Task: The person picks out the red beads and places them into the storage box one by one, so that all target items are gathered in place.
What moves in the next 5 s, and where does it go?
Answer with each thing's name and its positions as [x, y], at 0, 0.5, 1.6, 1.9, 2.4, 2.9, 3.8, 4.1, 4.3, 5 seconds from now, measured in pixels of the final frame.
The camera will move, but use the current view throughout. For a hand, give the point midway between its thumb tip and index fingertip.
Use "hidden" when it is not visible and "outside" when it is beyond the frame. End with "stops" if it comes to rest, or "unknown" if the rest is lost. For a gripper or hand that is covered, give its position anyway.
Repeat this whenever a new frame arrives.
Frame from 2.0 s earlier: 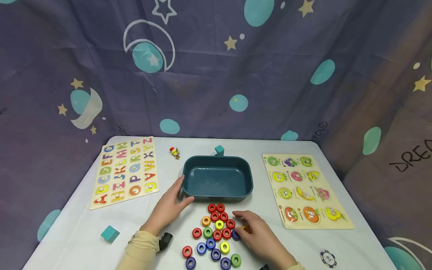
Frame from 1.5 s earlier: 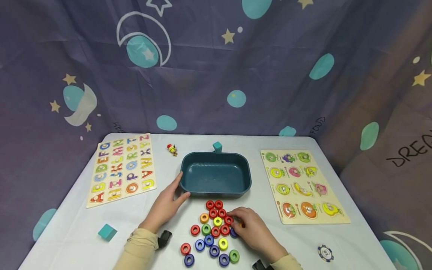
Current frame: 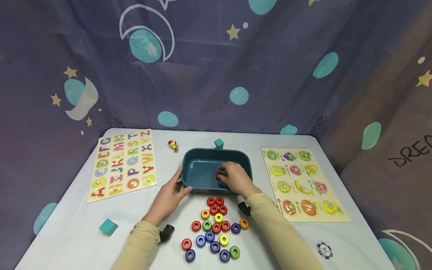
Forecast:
red bead: [186, 244] [186, 244] [216, 195] [231, 174] [228, 171] [229, 172] stops
red bead: [225, 226] [225, 226] [225, 226] [225, 226] [225, 226] [225, 226] [226, 226] [226, 224] [230, 208] [224, 165]
right hand: [223, 174] [190, 228] [221, 198] [237, 177] [235, 171] [219, 185] [231, 227] [231, 226] [236, 211] [231, 168]

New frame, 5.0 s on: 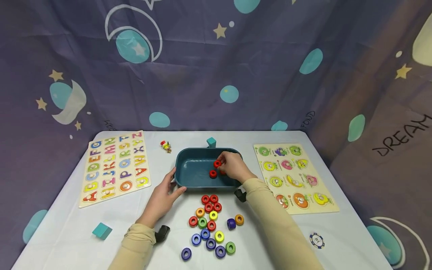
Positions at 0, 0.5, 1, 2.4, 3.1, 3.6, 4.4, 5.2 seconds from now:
red bead: [211, 226] [211, 226] [211, 226] [224, 190] [221, 176] stops
red bead: [193, 221] [193, 221] [193, 221] [193, 221] [193, 221] [193, 221] [192, 221] [213, 184]
right hand: [224, 165] [225, 165] [217, 188] [228, 192] [226, 173] [225, 174] [195, 224] [216, 187]

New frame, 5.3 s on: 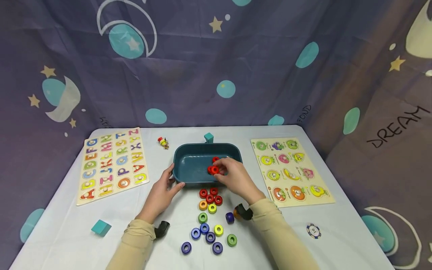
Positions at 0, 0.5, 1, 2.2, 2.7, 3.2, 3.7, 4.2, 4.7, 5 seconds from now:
red bead: [215, 170] [206, 161] [200, 168] stops
red bead: [218, 200] [218, 200] [218, 200] [218, 199] [221, 197] [217, 151] [209, 156] [208, 161] stops
right hand: [218, 173] [210, 164] [209, 164] [223, 202] [228, 199] [223, 153] [215, 157] [218, 156] [218, 185] [220, 195]

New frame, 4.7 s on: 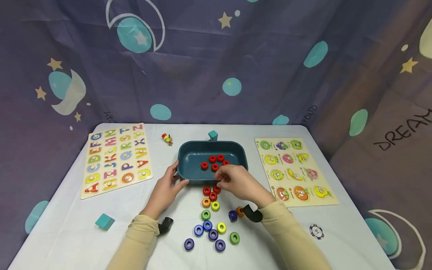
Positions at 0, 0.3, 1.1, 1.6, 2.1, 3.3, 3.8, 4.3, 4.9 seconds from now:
red bead: [217, 189] [216, 189] [226, 199] [222, 163] [210, 171] [202, 176] stops
red bead: [213, 196] [213, 196] [213, 196] [213, 196] [213, 196] [213, 197] [222, 197] [216, 168] [212, 174]
right hand: [222, 183] [224, 193] [230, 202] [227, 167] [216, 169] [220, 200] [226, 199] [221, 171] [220, 171]

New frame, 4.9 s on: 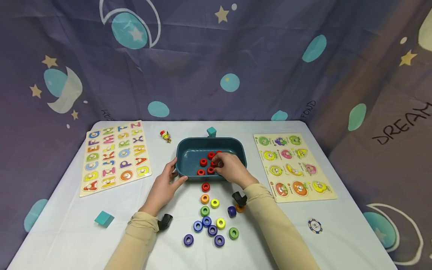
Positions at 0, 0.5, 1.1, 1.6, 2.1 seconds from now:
red bead: [206, 187] [205, 187] [211, 193] [227, 190] [228, 189]
right hand: [219, 167] [208, 188] [217, 195] [241, 190] [231, 193]

